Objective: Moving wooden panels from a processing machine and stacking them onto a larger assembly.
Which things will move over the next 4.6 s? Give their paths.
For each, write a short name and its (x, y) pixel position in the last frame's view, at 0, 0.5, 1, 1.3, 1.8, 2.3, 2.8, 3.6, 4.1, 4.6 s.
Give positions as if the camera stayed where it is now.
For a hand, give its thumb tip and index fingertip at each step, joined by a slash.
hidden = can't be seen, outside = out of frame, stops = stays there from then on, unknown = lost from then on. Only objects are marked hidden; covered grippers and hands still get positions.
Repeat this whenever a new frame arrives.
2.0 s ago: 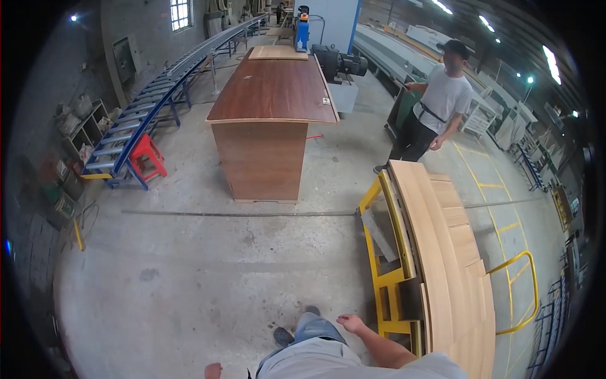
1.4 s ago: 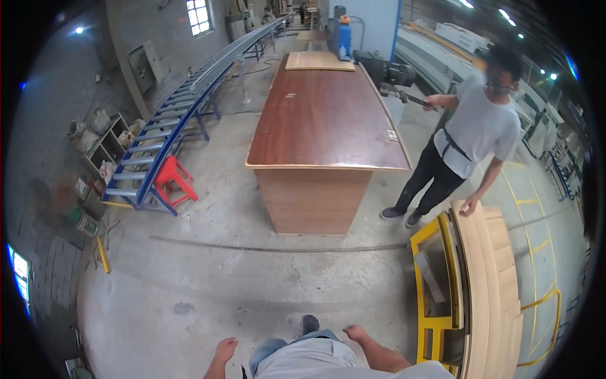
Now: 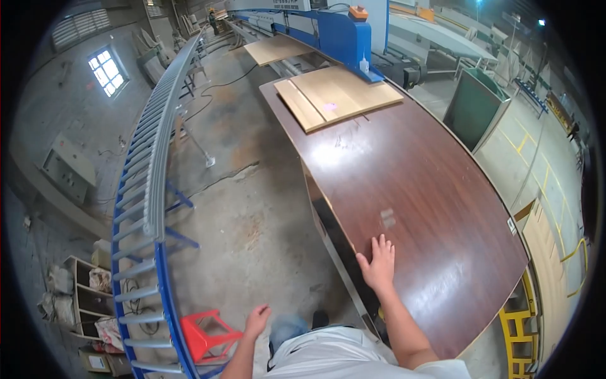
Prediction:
square wooden panel with groove and purple label: (337, 95) (337, 95) (330, 99) (338, 101) (352, 125) (409, 244) hidden hidden hidden hidden
left hand: (270, 310)/(267, 305) (273, 124)/(271, 121) (280, 92)/(281, 94) (280, 98)/(280, 102) (289, 112)/(287, 118) (346, 165)/(341, 167) (439, 365)/(448, 348) unknown
right hand: (360, 256)/(376, 238) (330, 171)/(347, 162) (327, 129)/(344, 133) (369, 132)/(369, 144) (366, 169)/(358, 186) (356, 316)/(344, 316) outside unknown

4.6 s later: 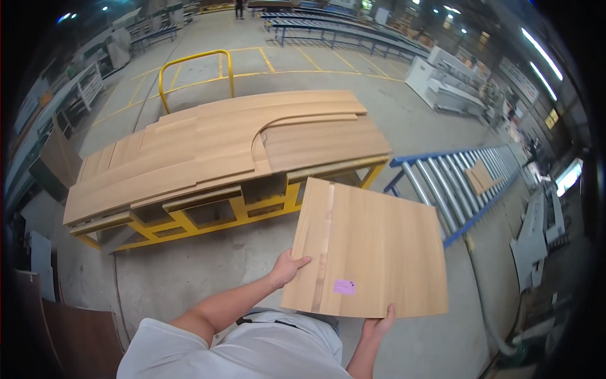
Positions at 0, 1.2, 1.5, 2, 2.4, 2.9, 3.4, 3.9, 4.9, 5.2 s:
square wooden panel with groove and purple label: (367, 251) (310, 157) (310, 158) (312, 156) (312, 154) (299, 151) (299, 151) hidden hidden hidden
left hand: (310, 258)/(305, 254) (288, 208)/(278, 220) (291, 207)/(291, 212) (289, 208)/(289, 214) (304, 221)/(295, 225) (321, 273)/(318, 278) (326, 323)/(328, 323) (243, 371)/(243, 372) unknown
right hand: (394, 306)/(389, 296) (334, 189)/(327, 199) (345, 190)/(342, 203) (370, 179)/(366, 185) (365, 176)/(369, 176) (327, 173)/(329, 170) (283, 221)/(284, 221) (212, 269)/(216, 262) unknown

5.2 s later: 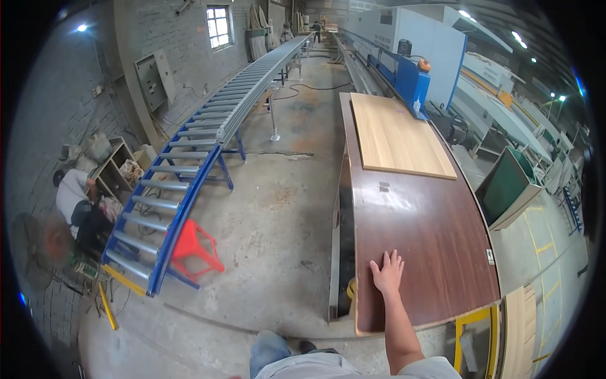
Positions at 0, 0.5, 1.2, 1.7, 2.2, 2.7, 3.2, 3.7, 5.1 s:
large rectangular wooden panel with purple label: (398, 135) (398, 135) (389, 132) (386, 134) (387, 139) (380, 140) (371, 179) (359, 305) hidden
left hand: (235, 366)/(239, 369) (223, 247)/(223, 247) (329, 124)/(328, 121) (361, 102)/(356, 101) (350, 104)/(342, 108) (342, 106)/(335, 111) (357, 110)/(350, 113) (404, 164)/(398, 169) unknown
right hand: (373, 263)/(389, 252) (371, 217)/(387, 217) (379, 177)/(394, 183) (383, 181)/(394, 193) (395, 191)/(394, 204) (392, 217)/(383, 227) (318, 256)/(303, 262) (176, 332)/(183, 335) unknown

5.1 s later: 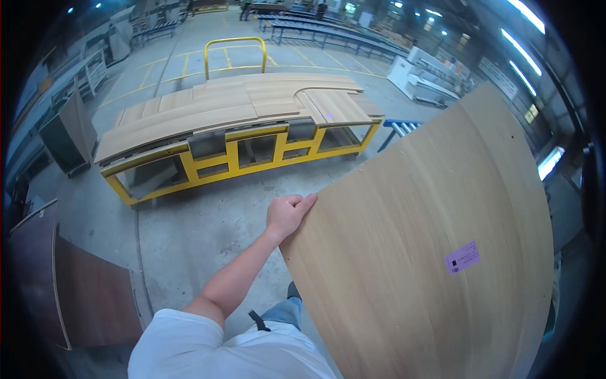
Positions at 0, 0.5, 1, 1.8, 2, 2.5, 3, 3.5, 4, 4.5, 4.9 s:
large rectangular wooden panel with purple label: (431, 256) (422, 143) (394, 117) (359, 115) (354, 116) (353, 119) (350, 124) stops
left hand: (314, 199)/(306, 211) (348, 123)/(342, 133) (335, 118)/(331, 129) (321, 132)/(319, 143) (322, 128)/(321, 139) (322, 135)/(317, 141) (330, 149)/(328, 154) (332, 149)/(331, 155) (333, 147)/(331, 152) (331, 149)/(331, 150) (347, 154)/(346, 160)
right hand: (461, 359)/(456, 357) (476, 233)/(472, 237) (469, 164)/(470, 172) (402, 116)/(405, 124) (398, 120)/(400, 127) (393, 122)/(394, 128) (391, 124)/(390, 130) (391, 124)/(390, 130) (392, 124)/(391, 130) (391, 122)/(391, 128) (395, 128)/(395, 132)

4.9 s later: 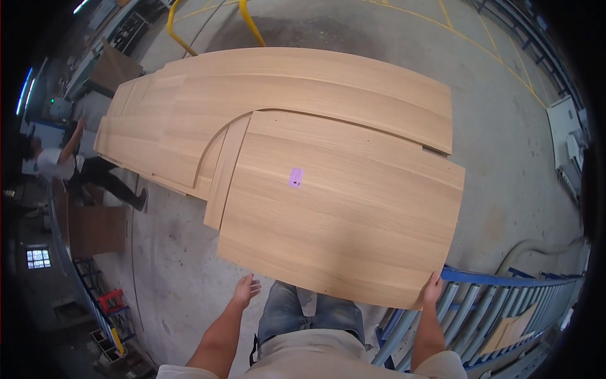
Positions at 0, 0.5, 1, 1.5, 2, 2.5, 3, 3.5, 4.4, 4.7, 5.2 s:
large rectangular wooden panel with purple label: (343, 207) (338, 202) (331, 203) stops
wooden panel with curved cutout: (279, 83) (279, 83) (279, 83) (279, 83) (279, 83) (279, 83) (279, 83) (279, 83) (251, 88) (260, 90) (258, 91)
left hand: (248, 274)/(252, 275) (240, 302)/(242, 302) (246, 297)/(248, 293) (247, 308)/(249, 306) (248, 298)/(249, 295) (226, 248)/(218, 246) (234, 232)/(227, 237) (266, 258)/(272, 259) (196, 188)/(194, 192) (200, 179)/(201, 184) (202, 187)/(198, 185)
right hand: (436, 272)/(435, 272) (427, 279)/(432, 278) (369, 259)/(386, 240) (387, 259)/(392, 247) (386, 257)/(390, 248) (437, 251)/(446, 251) (449, 245)/(448, 250) (443, 254)/(449, 258) (320, 208)/(337, 188) unknown

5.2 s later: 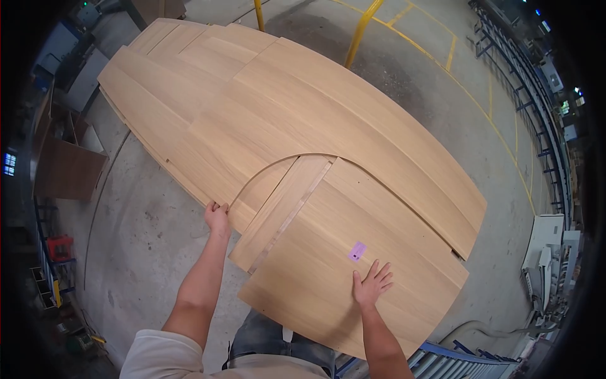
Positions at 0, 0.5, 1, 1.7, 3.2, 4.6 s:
wooden panel with curved cutout: (317, 112) (307, 112) (315, 113) (287, 123) stops
left hand: (227, 203)/(220, 197) (233, 207)/(223, 195) (238, 201)/(214, 197) (223, 213)/(244, 210) (211, 210)/(234, 203) (194, 184)/(202, 182)

